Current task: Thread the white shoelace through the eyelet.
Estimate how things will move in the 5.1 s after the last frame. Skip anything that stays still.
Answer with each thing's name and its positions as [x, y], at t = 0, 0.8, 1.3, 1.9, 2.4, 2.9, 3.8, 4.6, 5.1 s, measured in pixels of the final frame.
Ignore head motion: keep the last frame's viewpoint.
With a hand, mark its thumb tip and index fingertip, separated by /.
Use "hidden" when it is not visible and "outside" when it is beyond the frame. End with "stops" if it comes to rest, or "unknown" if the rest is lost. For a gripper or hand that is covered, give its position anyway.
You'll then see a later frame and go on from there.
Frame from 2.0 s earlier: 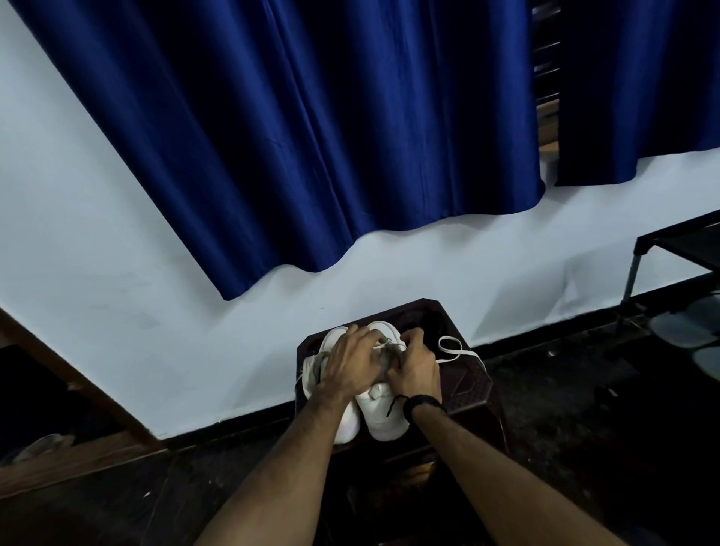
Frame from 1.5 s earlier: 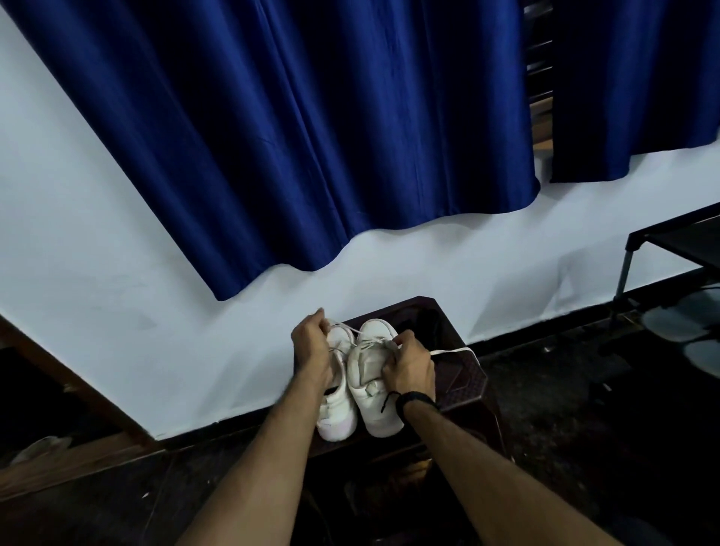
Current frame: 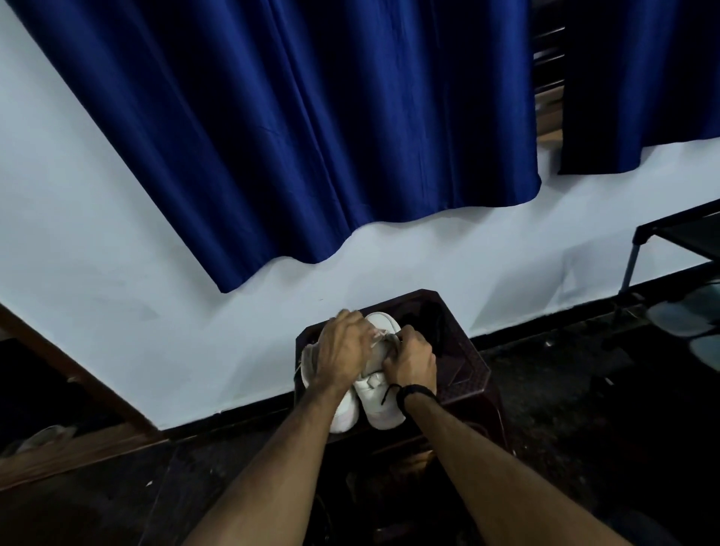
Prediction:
white shoelace: [381, 335] [374, 335] [386, 316] [376, 316] [416, 322] [407, 332] [395, 335] [358, 325] [439, 349]
left hand: [372, 327]/[371, 337] [361, 348]/[360, 337] [356, 359]/[357, 342] [354, 358]/[355, 341] [355, 356]/[356, 339] [357, 356]/[357, 336] [384, 339]/[379, 344] [310, 307]/[314, 314] [388, 335]/[385, 336]
right hand: [391, 341]/[398, 343] [389, 348]/[390, 339] [414, 299]/[415, 300] [395, 297]/[397, 298] [366, 339]/[369, 337] [437, 289]/[452, 276] [397, 340]/[405, 333] [398, 342]/[402, 331] [393, 339]/[399, 336]

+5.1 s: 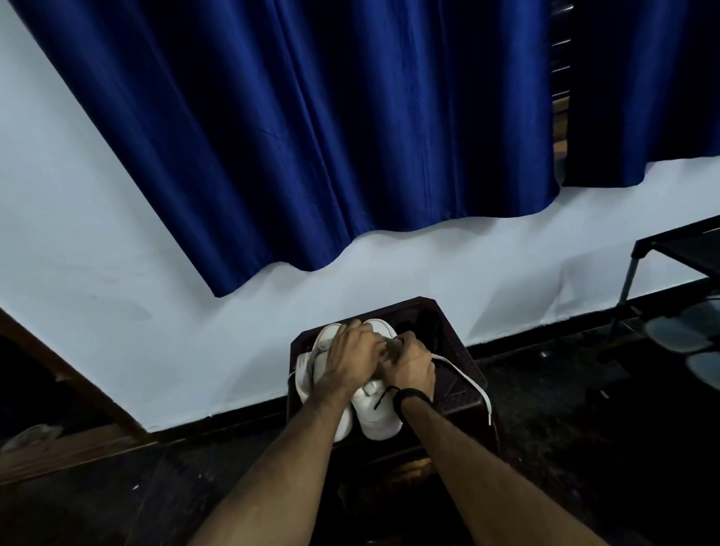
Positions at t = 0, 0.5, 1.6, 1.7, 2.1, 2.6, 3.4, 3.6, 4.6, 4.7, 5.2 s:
white shoelace: [435, 358] [333, 337] [351, 343] [355, 344] [359, 345] [373, 335] [368, 324] [355, 344] [402, 331] stops
left hand: [385, 343]/[381, 344] [248, 333]/[251, 327] [279, 319]/[267, 316] [296, 320]/[268, 317] [351, 359]/[352, 346] [354, 360]/[351, 342] [356, 357]/[351, 346] [355, 360]/[352, 347] [353, 359]/[351, 345] [354, 360]/[351, 345] [365, 364]/[367, 326]
right hand: [390, 347]/[396, 344] [395, 351]/[396, 345] [391, 350]/[396, 344] [392, 349]/[397, 342] [366, 348]/[369, 346] [402, 323]/[404, 314] [376, 325]/[372, 302] [357, 343]/[366, 340] [420, 276]/[420, 277] [416, 282]/[419, 281] [394, 346]/[394, 337]

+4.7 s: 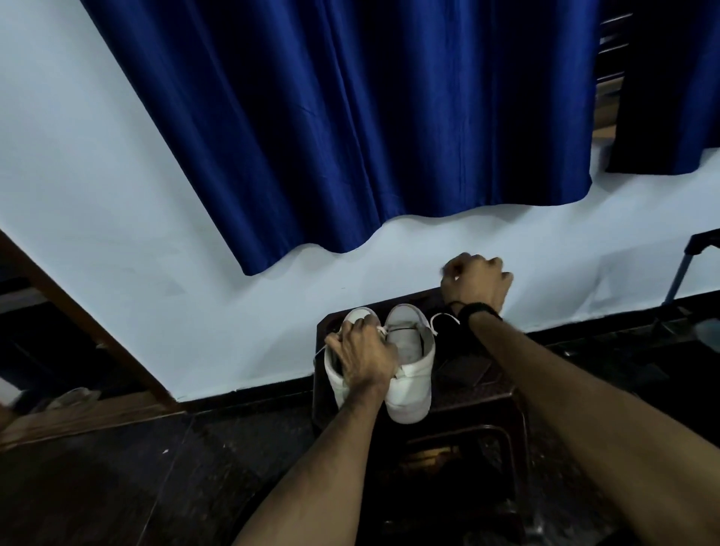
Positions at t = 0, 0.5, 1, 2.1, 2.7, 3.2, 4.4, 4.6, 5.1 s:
white shoelace: [435, 317] [432, 319] [428, 317] [417, 316] [415, 314] [408, 307] [403, 310] [415, 307] [401, 304]
left hand: [383, 344]/[380, 329] [394, 348]/[397, 311] [403, 314]/[403, 318] [402, 310]/[407, 311] [374, 294]/[380, 270] [381, 300]/[389, 295] [372, 305]/[378, 300] [404, 305]/[396, 315] [382, 286]/[384, 298]
right hand: [451, 269]/[452, 267] [424, 332]/[424, 323] [426, 332]/[434, 325] [425, 332]/[431, 324] [423, 329]/[431, 323] [423, 331]/[434, 323] [423, 335]/[428, 323] [423, 332]/[423, 328] [417, 334]/[418, 332]

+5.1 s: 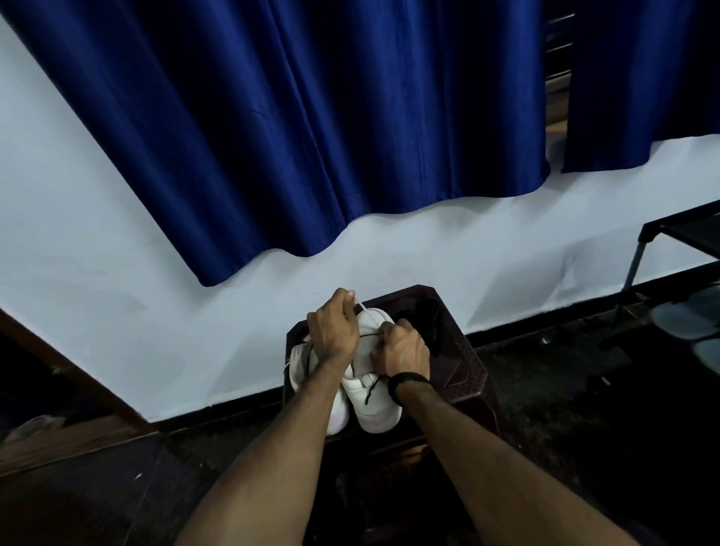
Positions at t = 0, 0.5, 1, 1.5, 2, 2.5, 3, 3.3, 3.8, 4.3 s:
white shoelace: [364, 310] [367, 307] [362, 319] [349, 323] [355, 287] [361, 319] [352, 280] [332, 263] [347, 313] [330, 250]
left hand: [346, 292]/[349, 304] [353, 293]/[354, 308] [296, 283]/[311, 288] [343, 331]/[336, 310] [360, 326]/[352, 314] [342, 324]/[349, 324] [358, 323]/[345, 318] [357, 322]/[352, 323] [337, 324]/[337, 310] [366, 316]/[346, 311]
right hand: [384, 338]/[385, 336] [383, 324]/[380, 323] [370, 324]/[367, 315] [369, 319]/[373, 317] [371, 250]/[366, 258] [361, 334]/[360, 331] [369, 254]/[356, 263] [325, 197]/[312, 208] [358, 329]/[357, 337] [334, 232]/[321, 235]

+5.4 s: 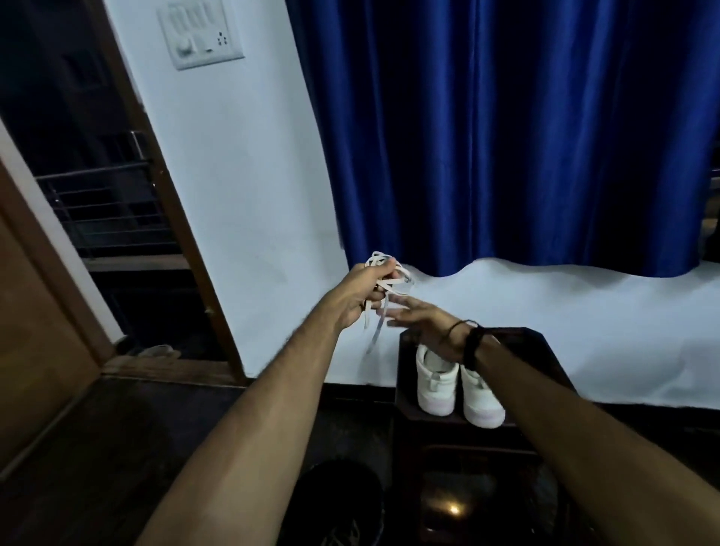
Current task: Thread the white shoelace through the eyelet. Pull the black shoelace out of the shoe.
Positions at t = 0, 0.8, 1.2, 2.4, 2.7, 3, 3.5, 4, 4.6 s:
white sneaker: [480, 388] [480, 388] [480, 388] [491, 379] stops
white shoelace: [382, 281] [337, 413] [331, 501] hidden hidden hidden hidden hidden hidden
black shoelace: hidden hidden hidden [526, 364] [526, 364] [526, 364] [526, 364] [526, 364] [583, 368]
left hand: [393, 263]/[395, 279] [350, 430]/[346, 429] [330, 479]/[318, 486] [519, 392]/[500, 372] [516, 379]/[498, 361] [516, 380]/[496, 364] [516, 379]/[498, 364] [516, 378]/[498, 364] [523, 375]/[497, 337]
right hand: [394, 319]/[384, 298] [341, 420]/[346, 426] [332, 477]/[331, 483] [546, 389]/[547, 377] [531, 383]/[548, 371] [551, 395]/[542, 384] [536, 381]/[533, 375] [534, 375]/[558, 358] [570, 345]/[574, 346]

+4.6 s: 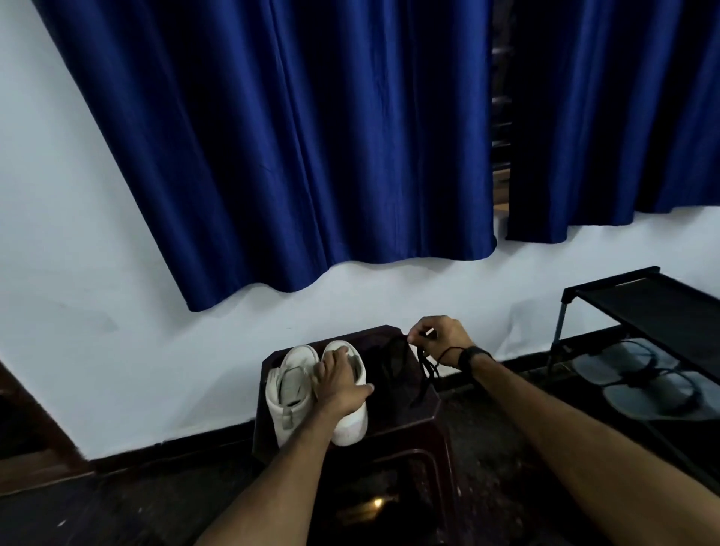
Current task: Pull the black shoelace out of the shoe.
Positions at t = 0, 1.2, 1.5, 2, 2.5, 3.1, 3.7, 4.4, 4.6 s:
white sneaker: [345, 392] [341, 393] [341, 393] [341, 393] [341, 393] [344, 395] [360, 371] [377, 367] [375, 366]
black shoelace: [423, 360] [360, 283] [358, 285] [346, 340] [350, 359] [343, 370] [376, 367] [402, 374] [399, 373]
left hand: [375, 382]/[348, 347] [323, 285]/[335, 289] [329, 277]/[330, 297] [322, 280]/[322, 306] [326, 315]/[317, 341] [319, 366]/[318, 367] [358, 371]/[359, 359] [384, 381]/[386, 360] [380, 378]/[381, 359]
right hand: [410, 341]/[412, 342] [402, 283]/[394, 285] [392, 281]/[401, 287] [362, 327]/[361, 299] [363, 333]/[359, 337] [340, 348]/[330, 351] [371, 341]/[372, 341] [395, 337]/[390, 339] [388, 333]/[383, 335]

